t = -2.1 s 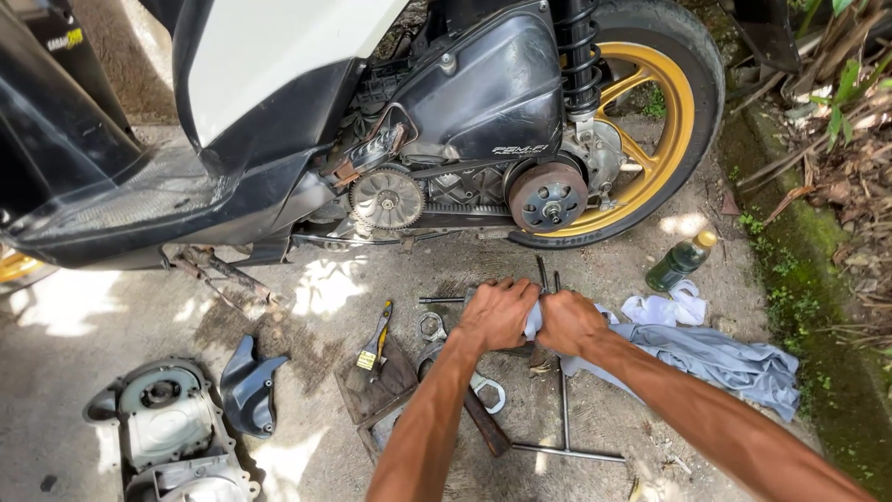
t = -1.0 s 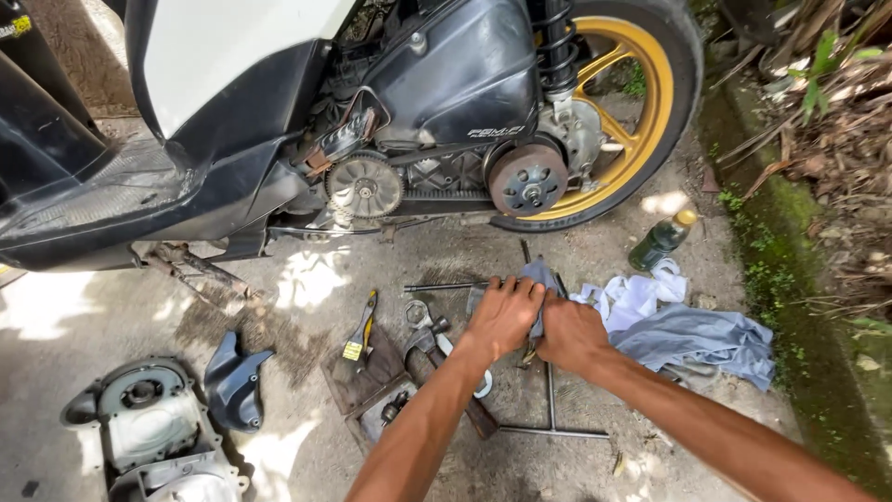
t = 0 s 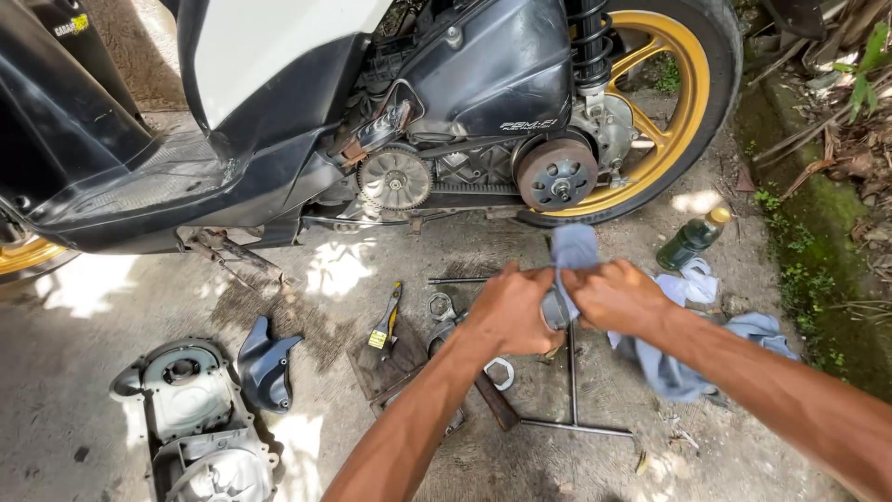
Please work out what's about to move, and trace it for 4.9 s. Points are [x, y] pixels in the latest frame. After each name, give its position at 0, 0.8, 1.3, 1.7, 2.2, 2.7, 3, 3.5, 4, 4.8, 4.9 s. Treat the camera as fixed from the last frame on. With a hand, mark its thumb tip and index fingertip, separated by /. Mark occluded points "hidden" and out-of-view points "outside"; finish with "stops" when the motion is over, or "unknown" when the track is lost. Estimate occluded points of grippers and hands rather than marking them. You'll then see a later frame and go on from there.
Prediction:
grey cordless impact wrench: [530, 310] [513, 309] [515, 314] [524, 325] [533, 328] [530, 320] [466, 374] [490, 299] [522, 292] [512, 280] [513, 283]
blue-grey cloth: [672, 356] [680, 354] [685, 369] [694, 358] stops
short silver socket: hidden hidden [566, 307] hidden hidden hidden hidden [565, 301] [554, 299] [537, 295] [537, 295]
long black socket: [588, 286] [588, 286] [588, 286] [588, 286] [588, 286] [588, 286] [588, 286] [588, 286] [588, 286] [573, 264] [565, 259]
left hand: [562, 331]/[547, 288] [528, 343]/[540, 287] [524, 333]/[521, 301] [536, 347]/[527, 305] [543, 349]/[534, 310] [551, 338]/[528, 289] [472, 405]/[464, 364] [506, 325]/[501, 277] [523, 310]/[533, 270] [535, 283]/[504, 262] [537, 281]/[500, 267]
right hand: [586, 318]/[583, 289] [572, 339]/[577, 320] [643, 340]/[697, 302] [556, 332]/[548, 313] [561, 324]/[571, 315] [543, 292]/[556, 291] [706, 297]/[704, 295] [556, 315]/[565, 290] [542, 312]/[539, 300] [573, 270]/[574, 271] [564, 265]/[563, 262]

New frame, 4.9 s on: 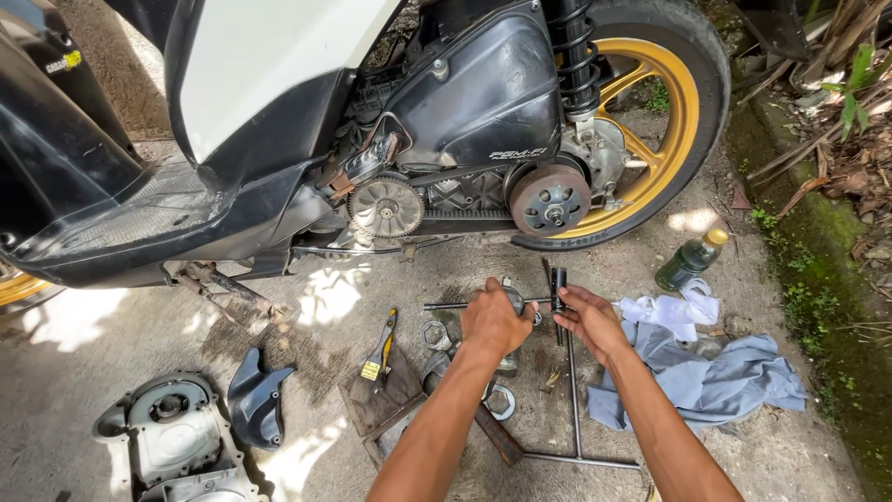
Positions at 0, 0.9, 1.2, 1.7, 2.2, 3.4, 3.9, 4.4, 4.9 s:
grey cordless impact wrench: [507, 310] [502, 328] [505, 327] [516, 361] [519, 374] [530, 374] [546, 383] [574, 352] [609, 298]
long black socket: [559, 290] [402, 310] [397, 310] [418, 311] [431, 322] [446, 334] [493, 337] [545, 301] [597, 222]
left hand: [532, 308]/[493, 293] [400, 288]/[412, 291] [399, 287]/[414, 287] [417, 275]/[443, 282] [432, 279]/[455, 287] [462, 289]/[477, 303] [484, 282]/[503, 293] [521, 256]/[544, 271] [557, 217]/[570, 222]
right hand: [559, 290]/[558, 286] [474, 352]/[494, 329] [473, 338]/[488, 339] [488, 357]/[488, 329] [495, 376]/[496, 348] [499, 384]/[505, 362] [520, 389]/[534, 382] [542, 363]/[558, 369] [570, 298]/[571, 339]

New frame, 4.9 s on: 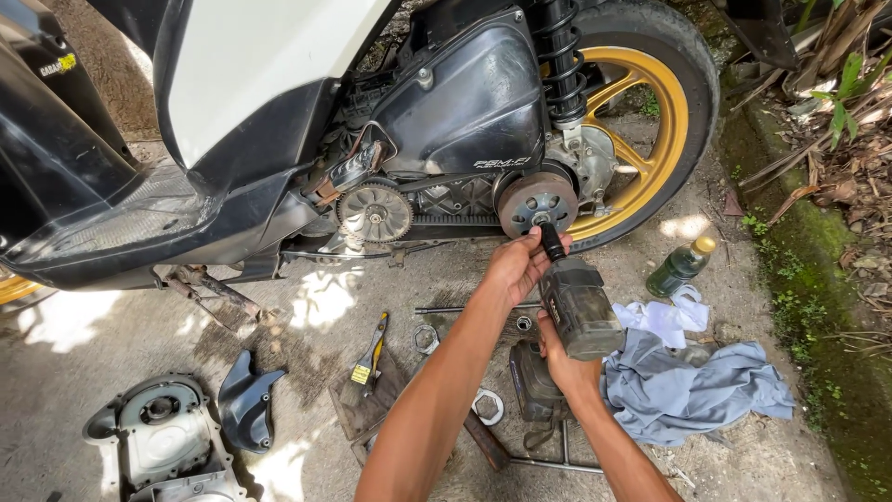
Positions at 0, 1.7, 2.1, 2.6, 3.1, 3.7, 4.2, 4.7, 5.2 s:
grey cordless impact wrench: [580, 310] [557, 293] [559, 292] [555, 303] [562, 294] [574, 303] [581, 327] [533, 328] [507, 336]
long black socket: [551, 241] [540, 231] [540, 230] [537, 237] [543, 229] [548, 238] [543, 264] [483, 317] [487, 316]
left hand: [535, 227]/[548, 231] [509, 175]/[529, 204] [515, 177]/[530, 204] [515, 176]/[528, 201] [520, 175]/[532, 198] [520, 207]/[551, 229] [527, 236]/[539, 249] [472, 294]/[488, 302] [451, 350]/[455, 357]
right hand: [542, 309]/[542, 350] [549, 318]/[550, 317] [548, 319]/[556, 315] [544, 330]/[550, 317] [555, 322]/[557, 320] [548, 315]/[557, 308] [552, 338]/[562, 318] [525, 363]/[542, 378] [511, 374]/[520, 386]

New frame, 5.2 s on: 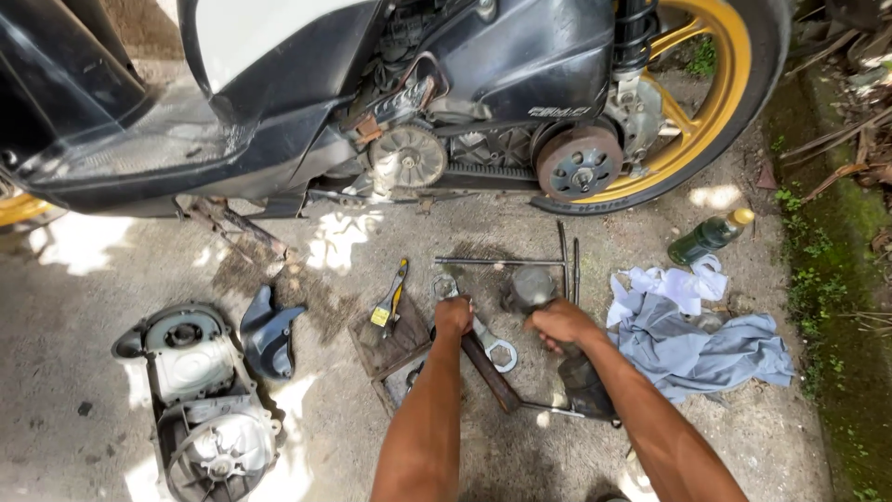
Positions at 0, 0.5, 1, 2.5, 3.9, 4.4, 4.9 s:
grey cordless impact wrench: [534, 290] [561, 276] [617, 290] [570, 315] stops
long black socket: [512, 267] [518, 268] [575, 234] [569, 244] stops
open plastic parts box: [399, 360] [399, 360] [399, 360] [391, 356] [360, 307] stops
left hand: [466, 300]/[470, 307] [489, 313]/[497, 293] [478, 300]/[472, 295] [363, 333]/[365, 339] [570, 194]/[573, 167] [566, 198]/[566, 170] [567, 196]/[566, 174]
right hand: [531, 327]/[540, 339] [545, 312]/[557, 325] [579, 303]/[587, 313] [530, 313]/[540, 314] [604, 192]/[602, 173] [598, 187]/[598, 166] [600, 179]/[599, 170]

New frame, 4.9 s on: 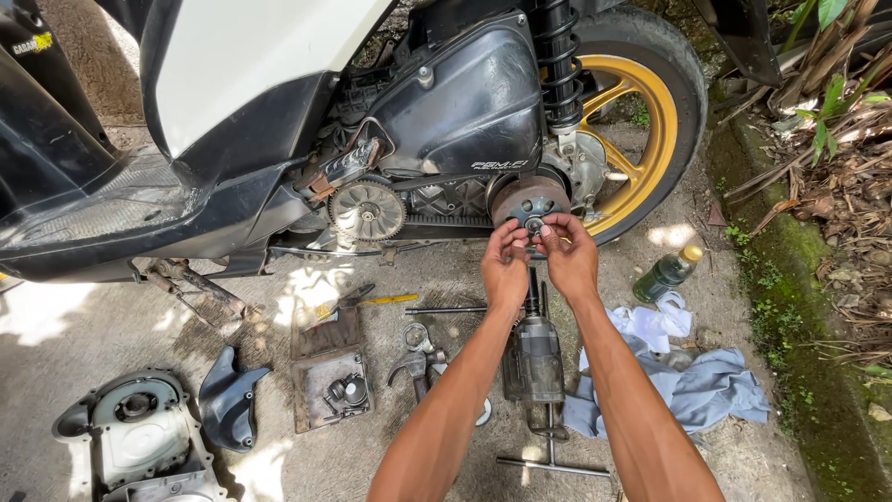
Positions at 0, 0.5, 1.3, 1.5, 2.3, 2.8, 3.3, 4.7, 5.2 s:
small metal washer: [534, 226] [537, 228] [332, 354] [331, 357] [327, 372] stops
black toothed drive belt: [446, 229] [446, 229] [446, 229] [446, 229] [443, 218] [445, 216] [445, 214] [427, 229] [427, 229]
left hand: [519, 244]/[516, 224] [526, 238]/[528, 228] [332, 354]/[332, 353] [335, 333]/[325, 338] [429, 179]/[425, 214] [432, 196]/[430, 216] [434, 198]/[429, 214] [499, 215]/[488, 197] [504, 213]/[490, 199]
right hand: [547, 228]/[545, 219] [549, 229]/[546, 218] [484, 276]/[475, 269] [458, 253]/[460, 249] [459, 165]/[463, 202] [461, 188]/[468, 219] [468, 178]/[470, 215] [547, 214]/[561, 203] [550, 214]/[556, 210]

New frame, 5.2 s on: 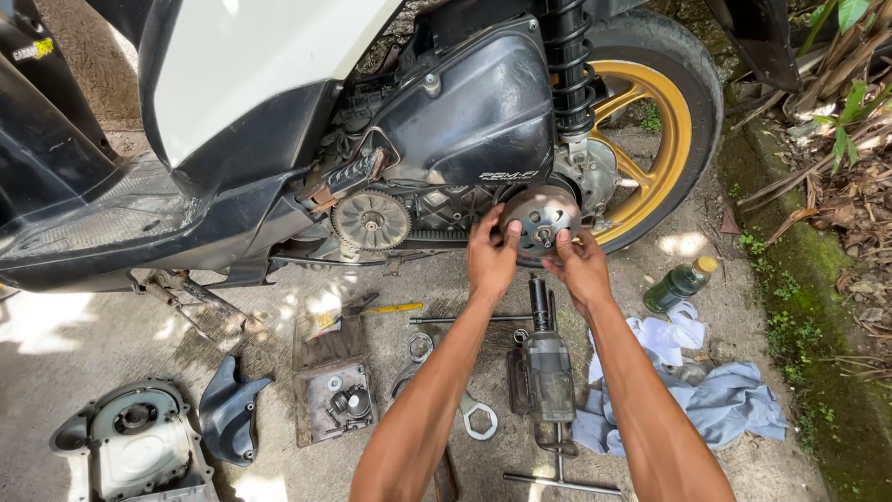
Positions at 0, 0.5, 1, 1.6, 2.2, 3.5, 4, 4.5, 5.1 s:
left hand: [517, 225]/[502, 211] [512, 227]/[498, 214] [545, 241]/[500, 213] [524, 233]/[497, 217] [528, 230]/[502, 212] [514, 219]/[504, 215] [518, 219]/[504, 214] [513, 216]/[500, 210] [530, 288]/[537, 294]
right hand: [564, 227]/[570, 221] [570, 225]/[570, 220] [547, 235]/[566, 215] [547, 243]/[573, 218] [567, 220]/[575, 214] [580, 213]/[574, 205] [582, 222]/[579, 215] [572, 228]/[573, 217] [576, 349]/[576, 315]

